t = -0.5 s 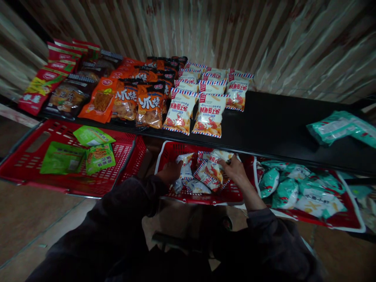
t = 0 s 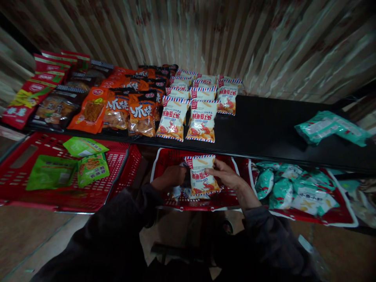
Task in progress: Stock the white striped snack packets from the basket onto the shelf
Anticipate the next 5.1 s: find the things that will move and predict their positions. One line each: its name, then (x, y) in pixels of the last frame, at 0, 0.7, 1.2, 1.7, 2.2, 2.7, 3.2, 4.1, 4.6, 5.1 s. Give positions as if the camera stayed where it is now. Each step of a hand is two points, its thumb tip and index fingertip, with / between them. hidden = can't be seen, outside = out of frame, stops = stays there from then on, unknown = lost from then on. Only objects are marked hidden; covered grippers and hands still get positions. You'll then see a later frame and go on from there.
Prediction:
white striped snack packet: (203, 175) (234, 145) (230, 150) (230, 147) (205, 110) (200, 120) (193, 120) (181, 127) (186, 129) (187, 133)
left hand: (184, 175)/(184, 178) (230, 152)/(222, 133) (221, 158)/(219, 139) (223, 154)/(221, 139) (208, 126)/(201, 115) (189, 110)/(190, 107) (181, 108)/(183, 104) (165, 102)/(161, 105) (166, 103)/(161, 109) (170, 110)/(167, 109)
right hand: (205, 170)/(202, 164) (255, 129)/(244, 126) (250, 127)/(247, 133) (258, 119)/(252, 123) (217, 136)/(215, 134) (213, 137)/(216, 140) (200, 144)/(204, 146) (204, 144)/(205, 149) (214, 142)/(212, 147) (220, 140)/(223, 138)

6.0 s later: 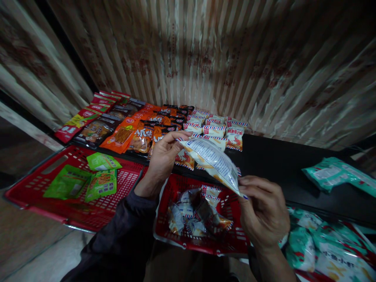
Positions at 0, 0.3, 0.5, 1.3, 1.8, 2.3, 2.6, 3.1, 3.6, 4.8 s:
white striped snack packet: (211, 161) (212, 157) (209, 155) (199, 158) (207, 164) (203, 169) (205, 169) (211, 168) (215, 167) (222, 166)
left hand: (189, 141)/(186, 142) (187, 141)/(188, 137) (178, 140)/(186, 131) (186, 142)/(185, 140) (192, 143)/(189, 142) (193, 146)/(187, 146) (191, 145)/(186, 146) (198, 145)/(191, 147) (200, 146)/(195, 148) (204, 145)/(205, 150)
right hand: (240, 192)/(238, 191) (233, 191)/(225, 190) (222, 190)/(215, 188) (214, 188)/(213, 184) (229, 174)/(227, 173) (229, 176)/(227, 181) (232, 176)/(230, 185) (241, 176)/(240, 187) (239, 176)/(248, 162) (222, 182)/(237, 162)

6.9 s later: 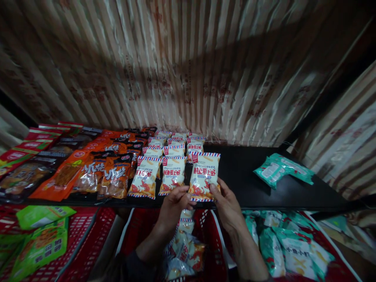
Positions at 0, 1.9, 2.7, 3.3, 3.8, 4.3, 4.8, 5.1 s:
white striped snack packet: (204, 176) (211, 167) (199, 156) (197, 158) stops
left hand: (193, 196)/(189, 192) (206, 186)/(198, 171) (204, 184)/(196, 166) (200, 185)/(193, 169) (201, 185)/(195, 169) (201, 186)/(194, 169) (203, 187)/(196, 169) (204, 188)/(197, 169)
right hand: (211, 185)/(209, 176) (215, 180)/(221, 170) (204, 168)/(208, 159) (201, 170)/(203, 162) (201, 167)/(205, 155) unknown

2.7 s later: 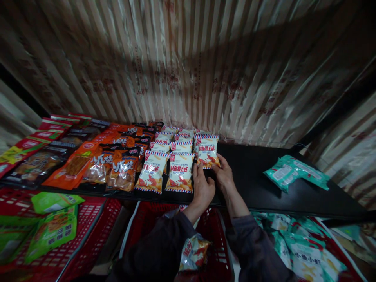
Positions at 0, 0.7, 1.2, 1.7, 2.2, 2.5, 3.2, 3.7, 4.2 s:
left hand: (210, 180)/(203, 162) (206, 181)/(199, 165) (207, 181)/(202, 165) (208, 182)/(201, 165) (209, 183)/(203, 164) (210, 184)/(204, 165) (209, 185)/(206, 166) (193, 244)/(204, 237) (170, 236)/(173, 221)

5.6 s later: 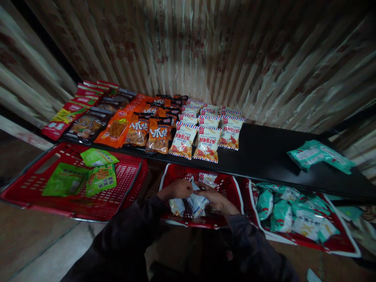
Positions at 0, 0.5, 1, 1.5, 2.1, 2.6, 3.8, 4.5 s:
white striped snack packet: (193, 201) (227, 161) (231, 156) (234, 158) (218, 153) (219, 148) (242, 177) (238, 162)
left hand: (193, 192)/(192, 198) (216, 162)/(221, 153) (222, 157)/(219, 141) (221, 150)/(217, 140) (207, 137)/(204, 141) (202, 139)/(200, 138) (234, 187)/(240, 176) (230, 173)/(234, 164)
right hand: (195, 192)/(193, 183) (235, 163)/(236, 146) (239, 157)/(240, 143) (241, 158)/(234, 149) (238, 158)/(230, 148) (242, 154)/(241, 155) (252, 155)/(247, 156) (262, 151)/(259, 152)

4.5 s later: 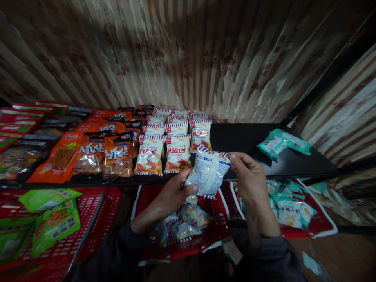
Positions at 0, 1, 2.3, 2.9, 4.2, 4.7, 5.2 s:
white striped snack packet: (208, 172) (206, 167) (204, 153) (202, 159) (196, 171) (180, 155) (186, 148)
left hand: (201, 188)/(205, 174) (204, 182)/(203, 165) (196, 178)/(200, 159) (194, 169)/(196, 158) (195, 170)/(193, 167) (172, 154)/(171, 156) (189, 163)/(185, 152)
right hand: (229, 155)/(228, 156) (225, 156)/(227, 145) (204, 172)/(208, 149) (206, 169)/(205, 160) (199, 169)/(199, 160) (195, 172)/(199, 168) (199, 170)/(202, 168)

